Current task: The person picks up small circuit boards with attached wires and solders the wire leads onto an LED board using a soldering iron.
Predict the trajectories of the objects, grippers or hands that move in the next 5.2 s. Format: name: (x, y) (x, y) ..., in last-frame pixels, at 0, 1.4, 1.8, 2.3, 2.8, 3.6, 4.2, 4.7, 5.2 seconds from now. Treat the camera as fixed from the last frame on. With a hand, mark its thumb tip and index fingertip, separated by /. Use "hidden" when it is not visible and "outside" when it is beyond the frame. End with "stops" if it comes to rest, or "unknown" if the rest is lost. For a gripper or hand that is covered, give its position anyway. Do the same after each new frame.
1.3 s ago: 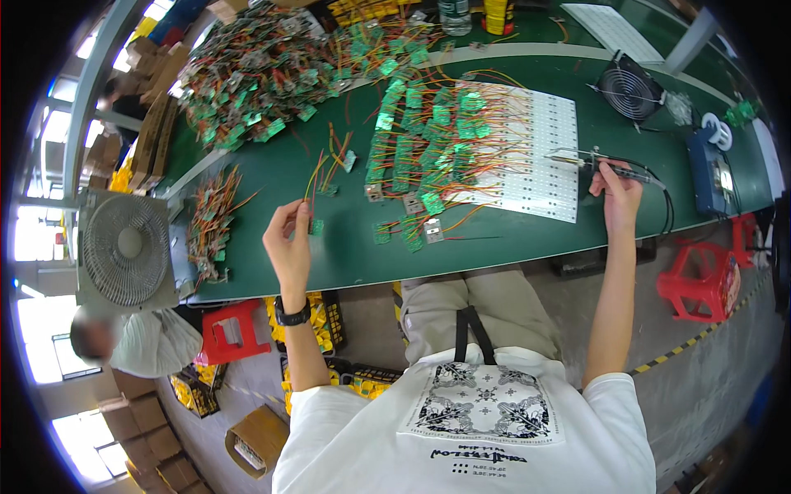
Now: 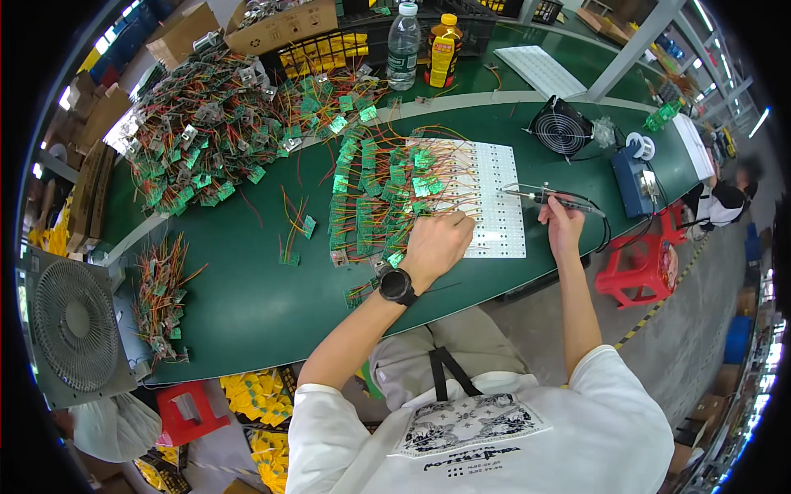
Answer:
soldering iron with solder feed tube: (550, 198) (536, 217) (541, 209) (541, 212) (539, 219) (537, 218) (541, 218) (539, 213) (537, 212)
left hand: (470, 231)/(468, 227) (467, 231)/(464, 230) (472, 229)/(468, 226) (483, 240)/(475, 237) (466, 236)/(465, 232) (467, 236)/(465, 231) (471, 235)/(465, 232) (446, 216)/(440, 202) (287, 259)/(268, 239)
right hand: (551, 199)/(550, 193) (539, 217)/(537, 207) (549, 208)/(544, 200) (547, 212)/(543, 204) (544, 217)/(540, 208) (540, 219)/(537, 209) (546, 217)/(542, 208) (543, 213)/(540, 205) (541, 212)/(536, 206)

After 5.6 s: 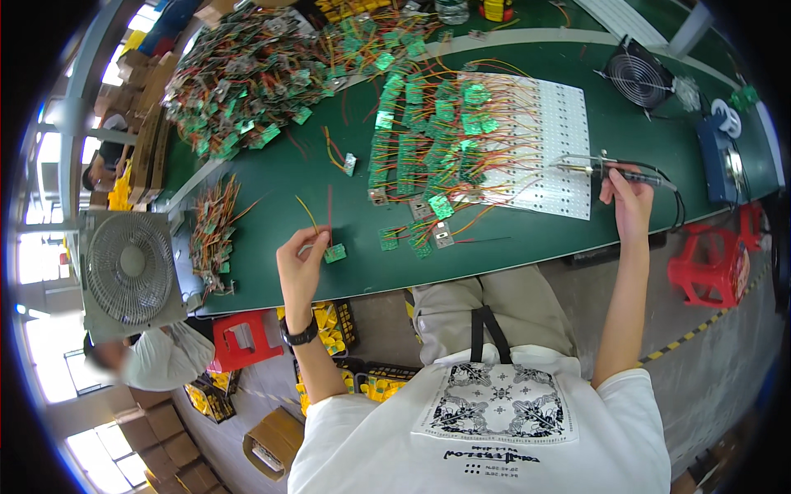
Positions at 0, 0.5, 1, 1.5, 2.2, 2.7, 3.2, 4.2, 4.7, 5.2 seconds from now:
left hand: (328, 235)/(328, 227) (523, 205)/(530, 196) (534, 201)/(536, 199) (523, 193)/(522, 190) (522, 191)/(521, 190) (522, 191)/(520, 190) (540, 206)/(536, 201) (534, 196)/(531, 193) (537, 197)/(538, 197) (540, 206)/(542, 200)

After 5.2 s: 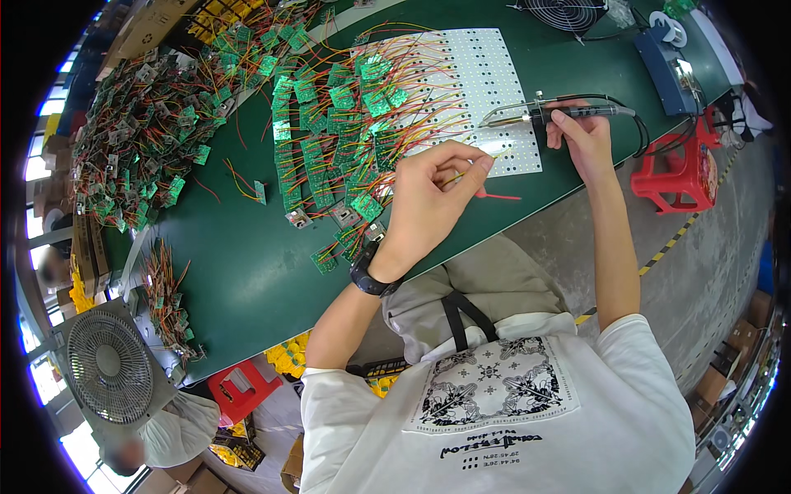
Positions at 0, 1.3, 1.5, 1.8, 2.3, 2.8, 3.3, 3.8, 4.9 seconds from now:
soldering iron with solder feed tube: (550, 114) (545, 125) (545, 125) (547, 124) (551, 121) (549, 122) stops
left hand: (481, 174)/(482, 166) (460, 160)/(456, 160) (460, 160)/(456, 161) (460, 160)/(457, 160) (475, 157)/(471, 153) (473, 166)/(465, 162) (458, 155)/(455, 151) stops

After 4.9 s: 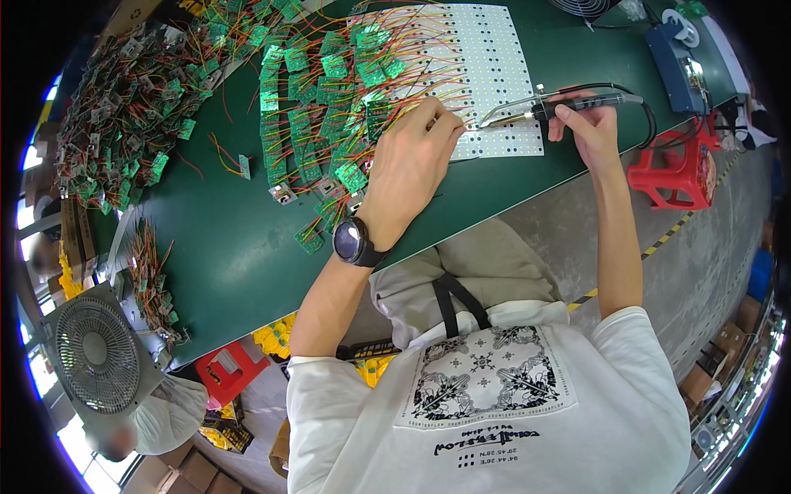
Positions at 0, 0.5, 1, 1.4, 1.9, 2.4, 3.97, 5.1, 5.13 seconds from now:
soldering iron with solder feed tube: (552, 109) (561, 94) (554, 90) (558, 85) (555, 79) (566, 90) (560, 100) stops
small green circuit board with wires: (245, 167) (245, 167) (245, 167) (245, 167) (259, 167) (277, 213) hidden hidden hidden
left hand: (458, 131)/(454, 127) (461, 116)/(459, 97) (535, 196)/(510, 150) (266, 169)/(266, 190) (243, 165)/(237, 171) (254, 200)/(254, 195) (462, 134)/(457, 131) stops
right hand: (558, 108)/(551, 97) (562, 93)/(555, 83) (557, 90)/(551, 82) (560, 85)/(554, 77) (557, 79)/(551, 73) (568, 87)/(562, 80) (563, 96)/(557, 86) stops

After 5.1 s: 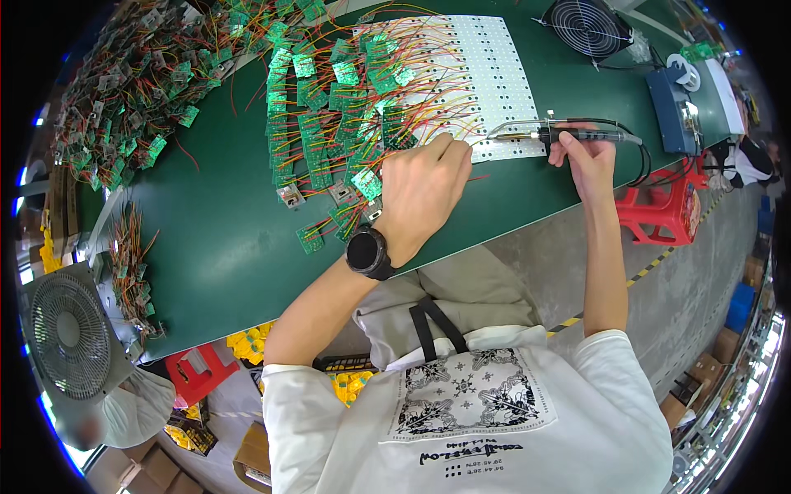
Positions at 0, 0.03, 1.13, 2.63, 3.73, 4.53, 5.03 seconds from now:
soldering iron with solder feed tube: (559, 135) (558, 134) (567, 129) (561, 138) (565, 128) (573, 81) (589, 84)
left hand: (464, 156)/(461, 154) (464, 156)/(461, 154) (483, 161)/(469, 164) (465, 160)/(465, 154) (467, 159)/(463, 157) (466, 154)/(461, 151) (318, 222)/(297, 200)
right hand: (563, 135)/(558, 122) (563, 135)/(558, 122) (570, 129)/(563, 118) (564, 137)/(560, 125) (570, 128)/(563, 117) (572, 81)/(565, 75) (583, 77)/(580, 74)

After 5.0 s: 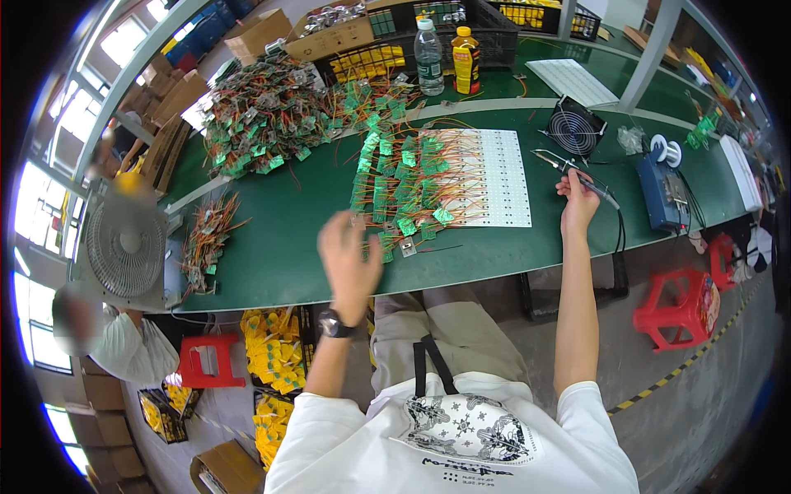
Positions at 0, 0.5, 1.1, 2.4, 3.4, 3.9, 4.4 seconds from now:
bunch of wired circuit boards: (208, 241) (211, 234) (213, 232) (290, 197) stops
small green circuit board with wires: hidden hidden hidden hidden hidden (219, 268) (243, 279)
left hand: (371, 238)/(364, 218) (222, 236)/(193, 237) (196, 235)/(184, 244) (220, 276)/(203, 279) (184, 256)/(179, 253) (213, 261)/(207, 258) (235, 271)/(238, 273)

